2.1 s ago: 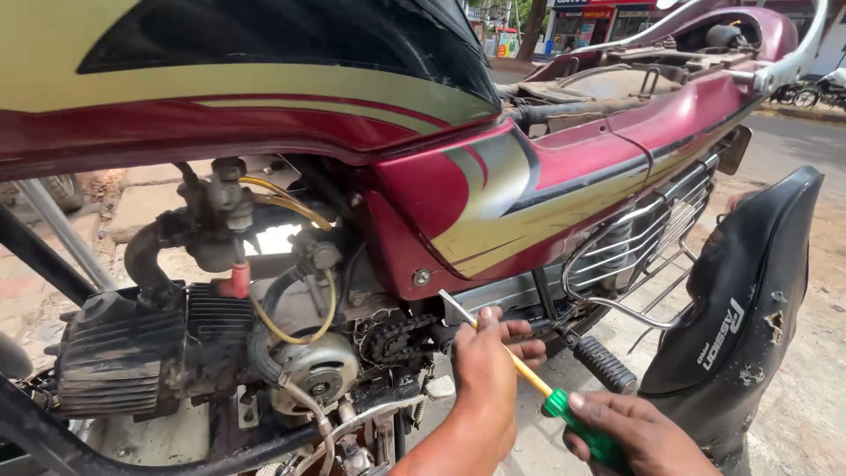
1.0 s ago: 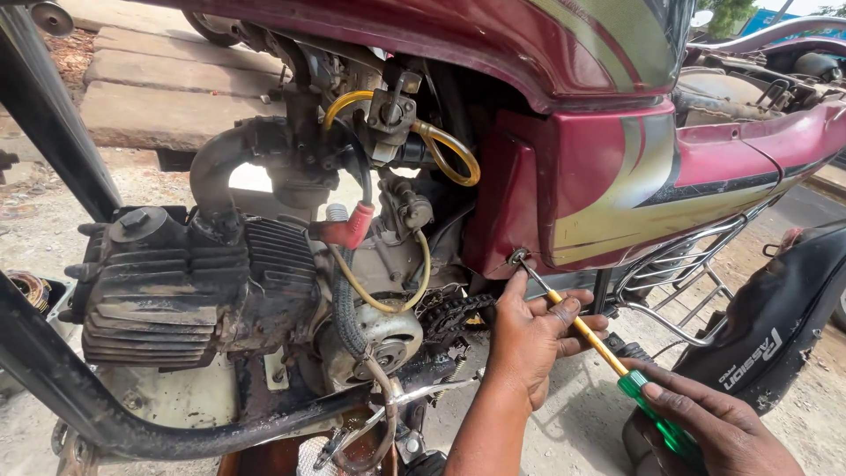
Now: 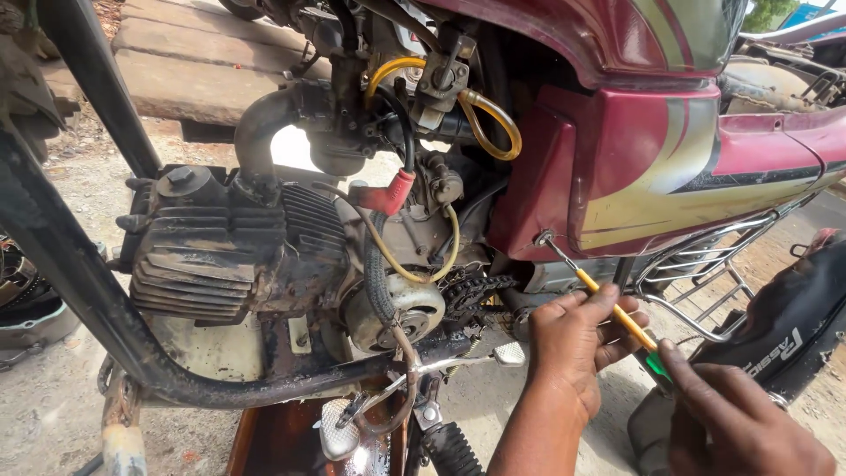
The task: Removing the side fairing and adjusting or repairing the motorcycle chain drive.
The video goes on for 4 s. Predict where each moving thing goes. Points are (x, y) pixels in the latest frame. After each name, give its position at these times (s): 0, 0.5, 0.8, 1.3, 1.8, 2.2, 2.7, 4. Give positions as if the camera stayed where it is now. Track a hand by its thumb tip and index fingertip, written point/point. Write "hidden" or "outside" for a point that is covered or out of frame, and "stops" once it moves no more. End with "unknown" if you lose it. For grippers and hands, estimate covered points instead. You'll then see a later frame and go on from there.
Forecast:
green-handled screwdriver: (640, 336) (632, 335) (635, 347) (633, 345) (633, 343) (622, 335) (638, 351) outside
left hand: (611, 293)/(616, 289) (623, 291)/(627, 294) (610, 286)/(617, 286) (601, 288)/(611, 287) (594, 286)/(604, 281) (573, 277)/(583, 267) (522, 241)/(532, 242) outside
right hand: (674, 410)/(669, 364) (675, 416)/(668, 356) (672, 398)/(670, 355) (672, 397)/(652, 356) (656, 392)/(657, 353) (653, 385)/(650, 348) (674, 404)/(677, 366) outside

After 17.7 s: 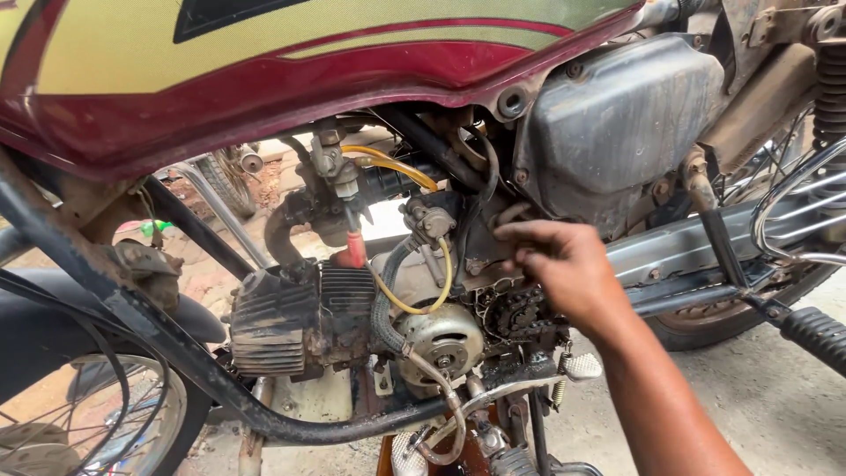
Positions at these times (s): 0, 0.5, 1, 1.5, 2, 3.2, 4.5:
braided hose with curved metal pipe: (415, 357) (415, 357) (415, 357) (410, 363) (340, 370) (356, 374) (351, 371)
right hand: (516, 245)/(506, 232) (438, 291)/(438, 299) (465, 297)/(453, 282) (535, 274)/(526, 273) (590, 253)/(579, 251) (630, 229)/(615, 227) (663, 221)/(645, 221)

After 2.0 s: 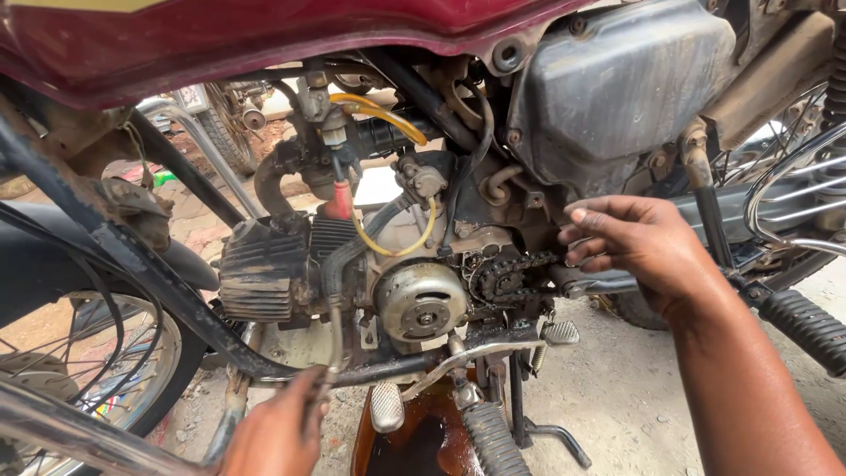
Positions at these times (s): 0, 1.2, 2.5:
left hand: (325, 407)/(318, 364) (361, 438)/(332, 367) (368, 450)/(334, 380)
right hand: (578, 216)/(569, 215) (618, 193)/(605, 193) (648, 185)/(633, 187)

